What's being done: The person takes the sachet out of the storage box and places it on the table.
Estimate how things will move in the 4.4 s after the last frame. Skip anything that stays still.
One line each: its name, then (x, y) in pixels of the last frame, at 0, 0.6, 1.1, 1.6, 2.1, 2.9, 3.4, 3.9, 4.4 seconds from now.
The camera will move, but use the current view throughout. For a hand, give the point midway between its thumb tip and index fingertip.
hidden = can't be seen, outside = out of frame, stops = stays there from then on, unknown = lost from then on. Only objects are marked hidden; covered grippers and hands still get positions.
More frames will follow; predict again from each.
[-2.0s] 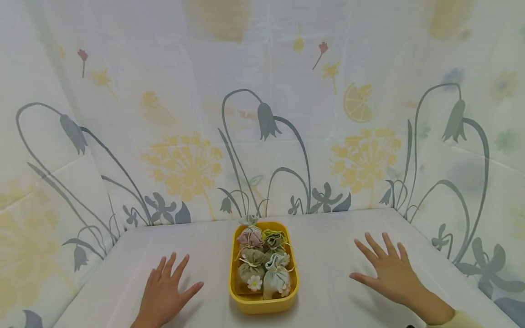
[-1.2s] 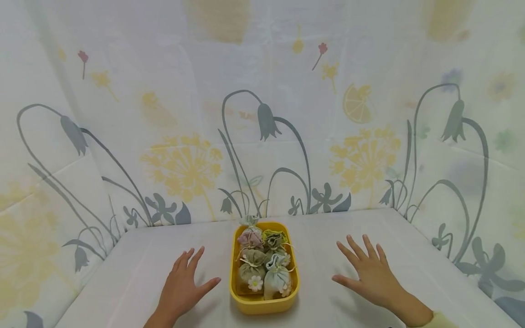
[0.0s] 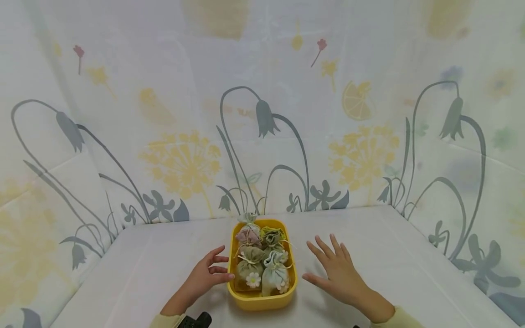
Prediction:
pale blue-green sachet: (275, 275) (275, 275) (275, 275) (275, 276) (274, 276) (280, 269) (295, 265) (312, 245) (310, 234)
right hand: (307, 257) (290, 252) (276, 253) (273, 259) (273, 258) (281, 244) (298, 242) (315, 225) (315, 214)

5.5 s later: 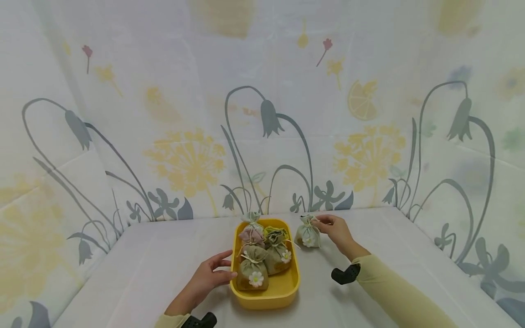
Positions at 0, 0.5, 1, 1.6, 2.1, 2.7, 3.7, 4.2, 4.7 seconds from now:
olive green sachet: (278, 254) (278, 254) (278, 254) (278, 254) (278, 254) (281, 257) (283, 258) (296, 258) (316, 253)
right hand: (316, 219) (322, 228) (315, 237) (295, 238) (283, 238) (277, 239) (287, 232) (300, 230) (322, 228)

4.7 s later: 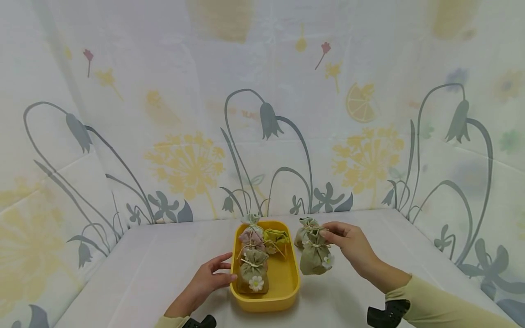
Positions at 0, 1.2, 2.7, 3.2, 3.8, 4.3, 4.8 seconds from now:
olive green sachet: (315, 254) (339, 235) (336, 229) stops
right hand: (321, 230) (346, 217) (350, 241) (334, 239) (312, 234) (291, 231) (280, 238)

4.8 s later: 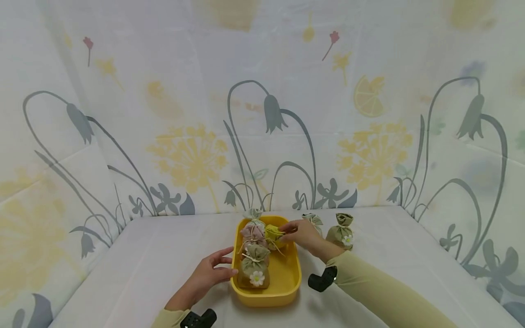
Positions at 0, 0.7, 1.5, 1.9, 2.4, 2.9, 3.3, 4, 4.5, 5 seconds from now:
yellow sachet: (276, 237) (280, 247) (289, 249) (301, 244) (311, 241) (315, 244) (312, 247) stops
right hand: (282, 234) (286, 230) (300, 229) (310, 224) (321, 223) (323, 225) (321, 229) (328, 228) (331, 235) (322, 242)

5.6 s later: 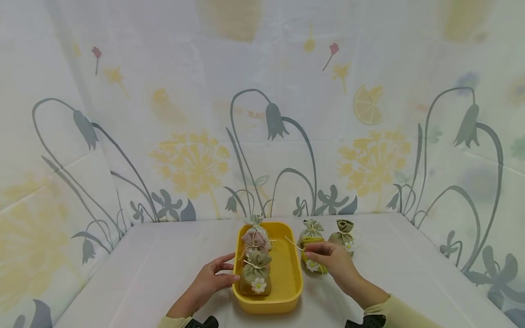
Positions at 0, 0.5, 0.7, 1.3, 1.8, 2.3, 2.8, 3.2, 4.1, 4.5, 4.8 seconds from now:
olive green sachet: (256, 273) (256, 273) (256, 273) (256, 273) (255, 273) (256, 277) (260, 282) (272, 281) (324, 281) (344, 262) (346, 254)
right hand: (305, 248) (288, 251) (282, 252) (268, 256) (258, 259) (262, 261) (266, 264) (280, 258) (330, 256) (353, 243) (354, 236)

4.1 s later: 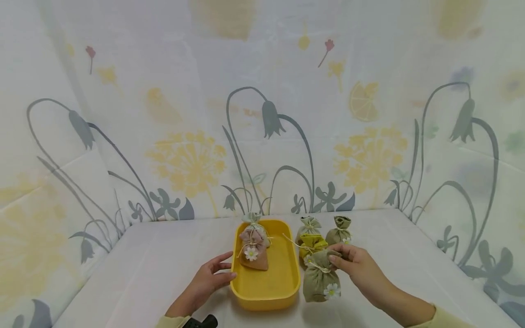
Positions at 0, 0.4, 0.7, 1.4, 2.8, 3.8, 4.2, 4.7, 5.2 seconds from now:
olive green sachet: (321, 278) (340, 258) (343, 250) stops
right hand: (327, 252) (349, 239) (351, 232) (354, 236) (334, 247) (303, 233) (291, 230) (279, 226) (266, 228)

